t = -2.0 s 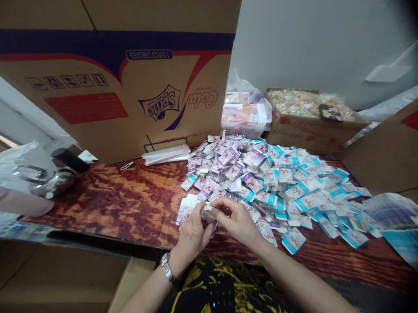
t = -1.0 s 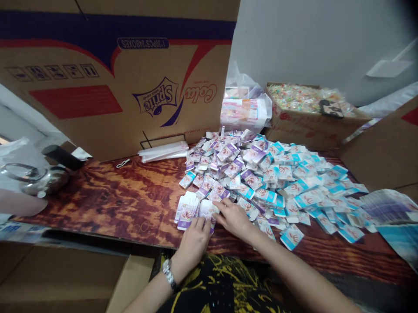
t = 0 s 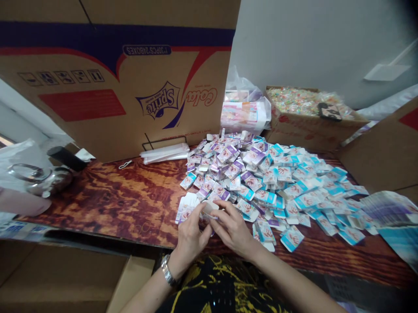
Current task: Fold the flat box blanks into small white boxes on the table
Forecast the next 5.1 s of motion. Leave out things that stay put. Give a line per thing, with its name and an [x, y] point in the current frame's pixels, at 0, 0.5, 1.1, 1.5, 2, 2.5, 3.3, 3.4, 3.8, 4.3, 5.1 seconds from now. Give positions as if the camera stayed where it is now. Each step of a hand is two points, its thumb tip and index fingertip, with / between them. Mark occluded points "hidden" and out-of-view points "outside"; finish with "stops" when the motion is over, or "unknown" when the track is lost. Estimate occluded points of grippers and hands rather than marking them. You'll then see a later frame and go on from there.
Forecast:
small white and purple box: hidden hidden hidden hidden hidden hidden hidden hidden hidden [209, 211] [215, 220]
left hand: [208, 221]/[205, 205] [210, 222]/[202, 207] [209, 223]/[203, 202] [207, 222]/[204, 200] [210, 230]/[212, 223] [210, 229]/[210, 209] [209, 222]/[210, 209] [209, 222]/[208, 205] [206, 220]/[201, 197] [210, 230]/[214, 224] [214, 230]/[214, 214]
right hand: [215, 221]/[210, 217] [219, 205]/[211, 203] [214, 209]/[210, 210] [210, 218]/[203, 215] [216, 211]/[212, 203] [214, 211]/[214, 215] [217, 205]/[211, 204] [214, 207]/[210, 205] [213, 220]/[202, 211] [219, 202]/[214, 197] [224, 216]/[218, 210]

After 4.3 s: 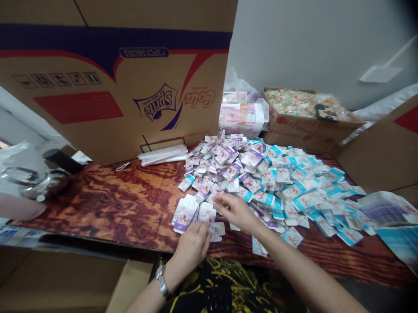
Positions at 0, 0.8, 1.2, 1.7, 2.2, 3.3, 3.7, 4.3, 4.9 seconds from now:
small white and purple box: [206, 214] [213, 223] [209, 214] [210, 215] [210, 210] [205, 214] stops
left hand: [209, 234]/[212, 227] [212, 233]/[212, 217] [206, 223]/[206, 209] [207, 220]/[205, 207] [212, 223]/[209, 216] [204, 218]/[201, 201] [203, 219]/[201, 200] [208, 221]/[205, 201] [205, 222]/[204, 202]
right hand: [217, 204]/[212, 200] [222, 219]/[216, 212] [217, 224]/[210, 213] [214, 218]/[209, 212] [218, 210]/[211, 203] [210, 211]/[204, 207] [211, 217]/[202, 207] [213, 214]/[202, 208] [214, 215]/[208, 205]

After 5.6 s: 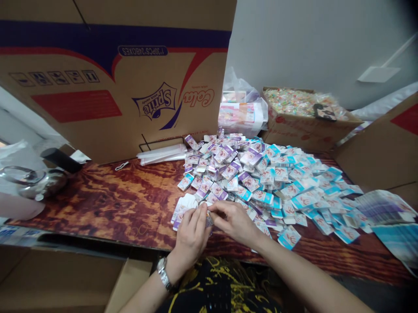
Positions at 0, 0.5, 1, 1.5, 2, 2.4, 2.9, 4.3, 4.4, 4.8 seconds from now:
small white and purple box: [209, 218] [210, 219] [209, 218] [207, 217] [222, 150] hidden hidden hidden hidden hidden
small white and purple box: hidden hidden hidden hidden [208, 216] [206, 212] [208, 213] [214, 162] hidden hidden
left hand: [208, 223]/[209, 205] [210, 225]/[209, 205] [208, 224]/[205, 204] [203, 223]/[204, 205] [207, 223]/[205, 206] [206, 230]/[208, 229] [208, 222]/[204, 206] [203, 219]/[197, 201] [206, 226]/[207, 218] [206, 231]/[208, 221]
right hand: [213, 214]/[206, 215] [213, 215]/[207, 216] [216, 222]/[207, 216] [212, 224]/[204, 212] [230, 162]/[236, 150] [212, 221]/[210, 215] [211, 212]/[209, 211] [226, 173]/[232, 160] [220, 183]/[222, 169] [211, 217]/[211, 215]

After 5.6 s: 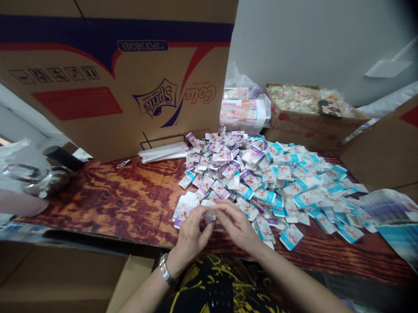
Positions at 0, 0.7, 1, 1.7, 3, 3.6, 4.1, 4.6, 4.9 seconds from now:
small white and purple box: [209, 215] [208, 215] [231, 166] hidden hidden hidden hidden hidden hidden
left hand: [208, 222]/[210, 209] [208, 220]/[202, 197] [206, 221]/[208, 211] [210, 224]/[205, 203] [209, 220]/[202, 197] [205, 229]/[209, 224] [209, 220]/[205, 202] [209, 223]/[210, 211] [208, 223]/[203, 202]
right hand: [218, 213]/[210, 210] [210, 215]/[203, 210] [229, 173]/[234, 159] [213, 208]/[213, 213] [212, 211]/[206, 202] [211, 220]/[212, 214] [214, 210]/[210, 209] [220, 206]/[213, 202] [214, 210]/[209, 209]

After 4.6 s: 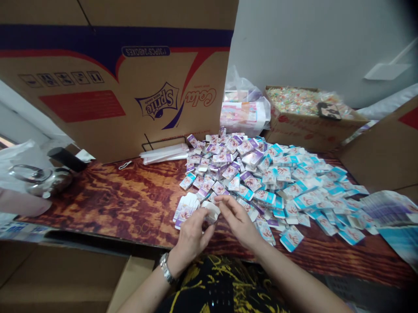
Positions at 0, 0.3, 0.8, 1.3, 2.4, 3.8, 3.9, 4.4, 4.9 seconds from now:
small white and purple box: [210, 213] [209, 217] [219, 179] hidden hidden hidden hidden hidden hidden
left hand: [210, 224]/[211, 212] [208, 224]/[204, 202] [207, 219]/[199, 197] [206, 231]/[211, 224] [209, 225]/[209, 210] [210, 229]/[207, 210] [209, 226]/[206, 206] [208, 223]/[207, 211] [205, 222]/[201, 202]
right hand: [220, 206]/[213, 203] [215, 211]/[210, 210] [228, 179]/[226, 169] [211, 222]/[212, 215] [215, 208]/[211, 208] [213, 214]/[213, 217] [212, 214]/[212, 219] [218, 211]/[211, 206] [211, 220]/[202, 213]

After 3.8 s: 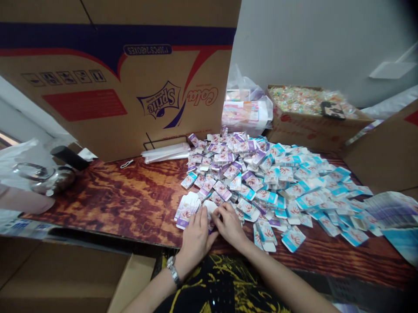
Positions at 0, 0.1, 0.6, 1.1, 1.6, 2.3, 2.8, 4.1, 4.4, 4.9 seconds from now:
left hand: [211, 228]/[208, 209] [210, 225]/[207, 205] [209, 222]/[208, 210] [206, 221]/[202, 201] [209, 229]/[210, 216] [208, 219]/[202, 204] [209, 224]/[211, 211] [210, 230]/[208, 211] [210, 223]/[207, 207] [210, 225]/[210, 212]
right hand: [213, 213]/[214, 217] [212, 213]/[213, 218] [219, 210]/[211, 205] [212, 219]/[203, 212] [214, 208]/[212, 198] [215, 214]/[213, 205] [216, 206]/[211, 207] [213, 216]/[214, 214] [213, 214]/[211, 210] [221, 205]/[214, 205]

